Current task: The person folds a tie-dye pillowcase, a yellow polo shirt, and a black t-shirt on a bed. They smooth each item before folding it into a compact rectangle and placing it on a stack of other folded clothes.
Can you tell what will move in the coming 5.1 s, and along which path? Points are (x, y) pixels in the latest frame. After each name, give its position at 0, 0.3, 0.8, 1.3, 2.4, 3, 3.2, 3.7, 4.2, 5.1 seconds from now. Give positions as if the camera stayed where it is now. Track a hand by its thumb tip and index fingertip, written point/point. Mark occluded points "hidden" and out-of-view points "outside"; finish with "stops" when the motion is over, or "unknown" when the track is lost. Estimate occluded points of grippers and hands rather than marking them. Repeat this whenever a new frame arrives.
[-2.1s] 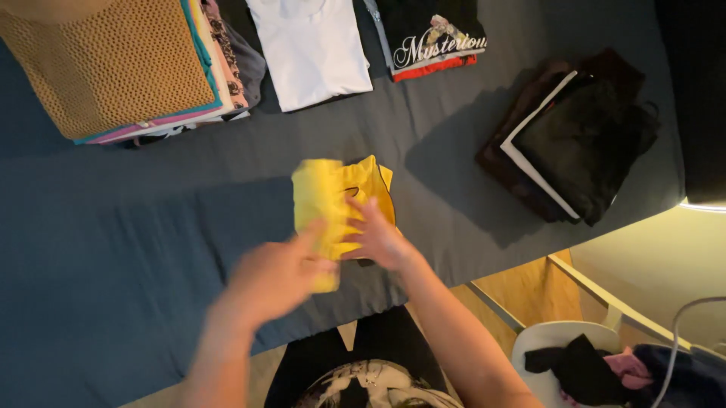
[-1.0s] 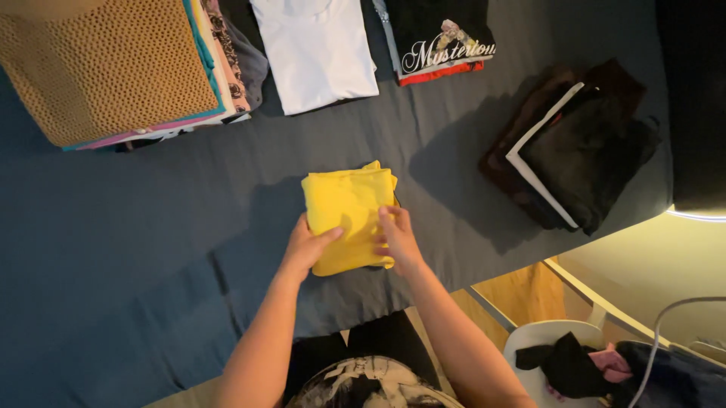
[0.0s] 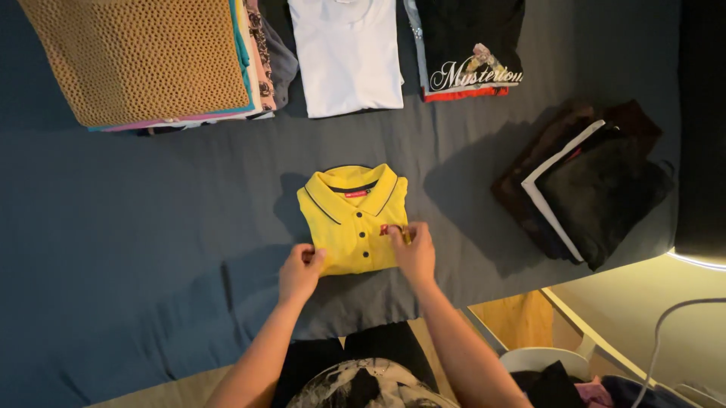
yellow polo shirt: (355, 222) (355, 223) (358, 225) (355, 197) (344, 53) stops
left hand: (320, 250)/(308, 246) (329, 259)/(317, 254) (330, 261)/(318, 257) (326, 207)/(316, 196) (343, 224)/(341, 205) (307, 341)/(327, 323) (330, 356)/(343, 344) outside outside (520, 382)/(516, 374)
right hand: (393, 232)/(406, 230) (392, 246)/(404, 244) (398, 244)/(408, 241) (408, 206)/(418, 194) (390, 172)/(395, 152) (383, 371)/(383, 363) outside/(384, 403) outside outside outside

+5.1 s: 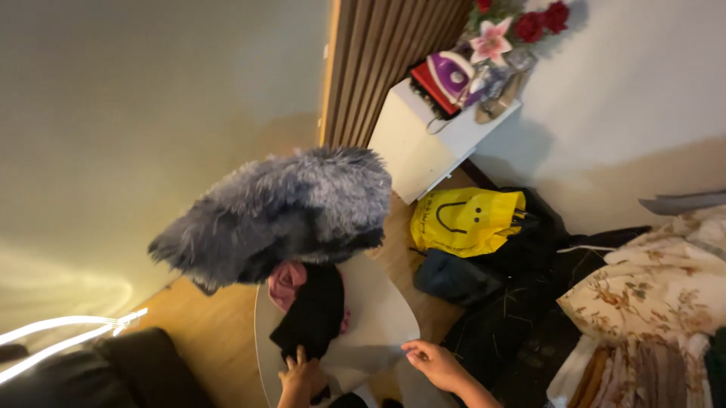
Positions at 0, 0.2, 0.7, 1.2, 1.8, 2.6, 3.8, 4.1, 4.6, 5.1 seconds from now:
black long-sleeved shirt: (311, 315) (311, 315) (316, 316) (327, 318) outside outside hidden outside hidden outside
left hand: (318, 376)/(317, 367) (316, 371)/(310, 358) (326, 366)/(313, 352) (333, 341)/(329, 320) outside outside unknown
right hand: (412, 358)/(405, 351) (407, 357)/(400, 350) (392, 363)/(383, 345) (396, 362)/(390, 340) (381, 339)/(368, 311) (458, 374)/(440, 367) outside unknown

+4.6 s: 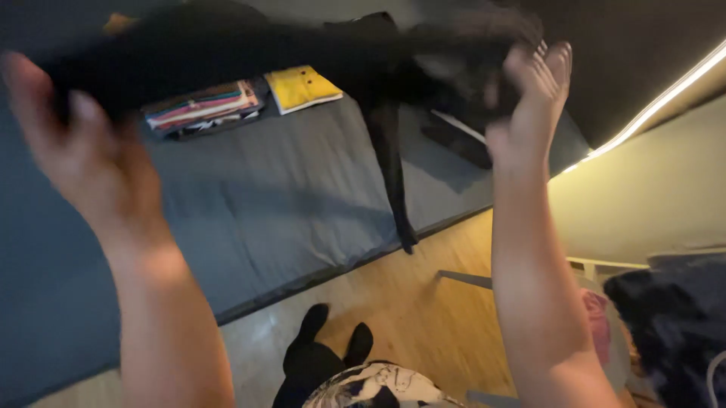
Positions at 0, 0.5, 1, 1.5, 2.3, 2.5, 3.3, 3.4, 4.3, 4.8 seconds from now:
black long-sleeved shirt: (301, 51) (310, 226) (305, 218) (302, 216) (313, 216) (313, 208) (319, 307) (333, 322) (369, 347) (184, 30)
left hand: (87, 101)/(24, 71) (225, 314)/(217, 302) (227, 249)/(224, 234) (210, 235)/(203, 222) (229, 217)/(222, 230) (215, 203)/(215, 210) (111, 329)/(112, 327) (117, 347)/(105, 345) (120, 380)/(111, 367) outside
right hand: (515, 62)/(533, 63) (405, 275)/(408, 261) (367, 242)/(372, 230) (348, 196)/(347, 181) (399, 158)/(405, 153) (407, 157)/(416, 150) (535, 254)/(544, 247) (558, 265)/(562, 253) (586, 221)/(598, 214) outside

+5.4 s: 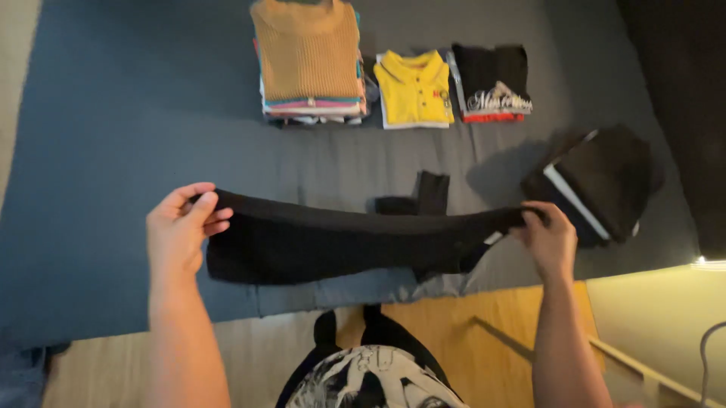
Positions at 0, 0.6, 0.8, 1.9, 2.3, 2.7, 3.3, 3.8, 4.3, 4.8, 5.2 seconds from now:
black long-sleeved shirt: (363, 241) (432, 44) (368, 158) (372, 229) (371, 225) (393, 226) (397, 205) (377, 216) (371, 221) stops
left hand: (209, 196)/(206, 187) (158, 81)/(148, 89) (252, 201)/(250, 200) (309, 239)/(305, 233) (435, 200)/(436, 205) (443, 164)/(446, 158) (405, 113)/(403, 118) (320, 234)/(324, 227) (287, 257)/(291, 252) (278, 281)/(283, 274) (293, 232)/(295, 225)
right hand: (523, 219)/(523, 208) (707, 61)/(698, 67) (517, 204)/(515, 200) (454, 256)/(454, 251) (443, 244)/(447, 237) (441, 248)/(448, 228) (443, 244)/(465, 229) (453, 255)/(454, 248) (443, 270)/(441, 261) (446, 283)/(439, 266) (454, 219)/(454, 213)

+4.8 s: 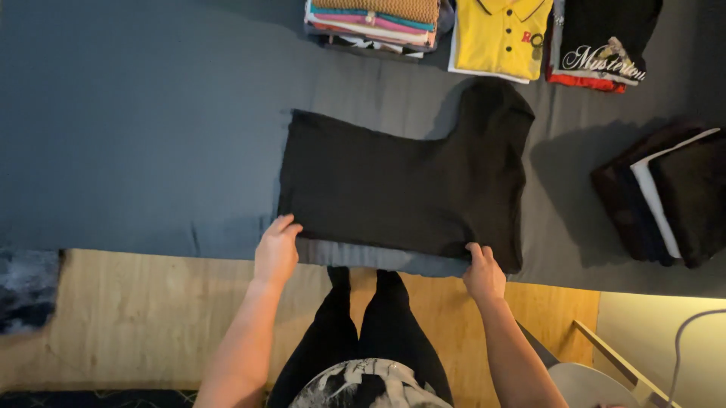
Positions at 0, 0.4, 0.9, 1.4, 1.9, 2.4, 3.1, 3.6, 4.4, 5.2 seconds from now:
black long-sleeved shirt: (408, 190) (407, 190) (413, 194) (411, 187) (428, 162) (421, 202) (403, 220) stops
left hand: (294, 236)/(300, 230) (318, 186)/(321, 177) (318, 139)/(328, 119) (310, 139)/(311, 132) (323, 129)/(321, 126) (312, 183)/(315, 175) (290, 216)/(300, 213) (292, 206)/(266, 203) (298, 199)/(271, 210) (294, 182)/(271, 189)
right hand: (474, 269)/(470, 249) (503, 201)/(503, 195) (508, 179)/(513, 174) (501, 121)/(519, 108) (614, 121)/(632, 112) (602, 223)/(621, 208) (527, 259)/(521, 251) (492, 253)/(499, 248) (510, 196)/(518, 207) (517, 197)/(518, 203)

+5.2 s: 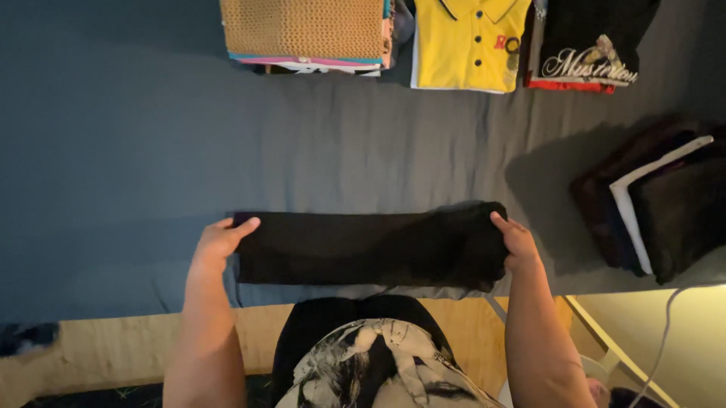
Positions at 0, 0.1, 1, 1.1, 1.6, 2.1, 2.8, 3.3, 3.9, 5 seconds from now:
black long-sleeved shirt: (369, 248) (370, 248) (373, 209) (375, 208) (373, 208) (375, 213) (376, 213) (380, 216) (373, 213) (367, 209)
left hand: (254, 222)/(234, 226) (250, 220)/(233, 223) (262, 163)/(245, 161) (268, 175)/(241, 163) (259, 184)/(232, 157) (434, 267)/(470, 221) (364, 265)/(365, 255) (304, 258)/(282, 227) (277, 184)/(269, 180) (276, 192)/(235, 187)
right hand: (492, 215)/(494, 218) (494, 215)/(496, 217) (501, 181)/(508, 176) (493, 182)/(507, 175) (492, 196)/(516, 179) (471, 269)/(465, 255) (463, 235)/(456, 230) (470, 223)/(469, 215) (468, 202)/(470, 196) (383, 234)/(385, 209)

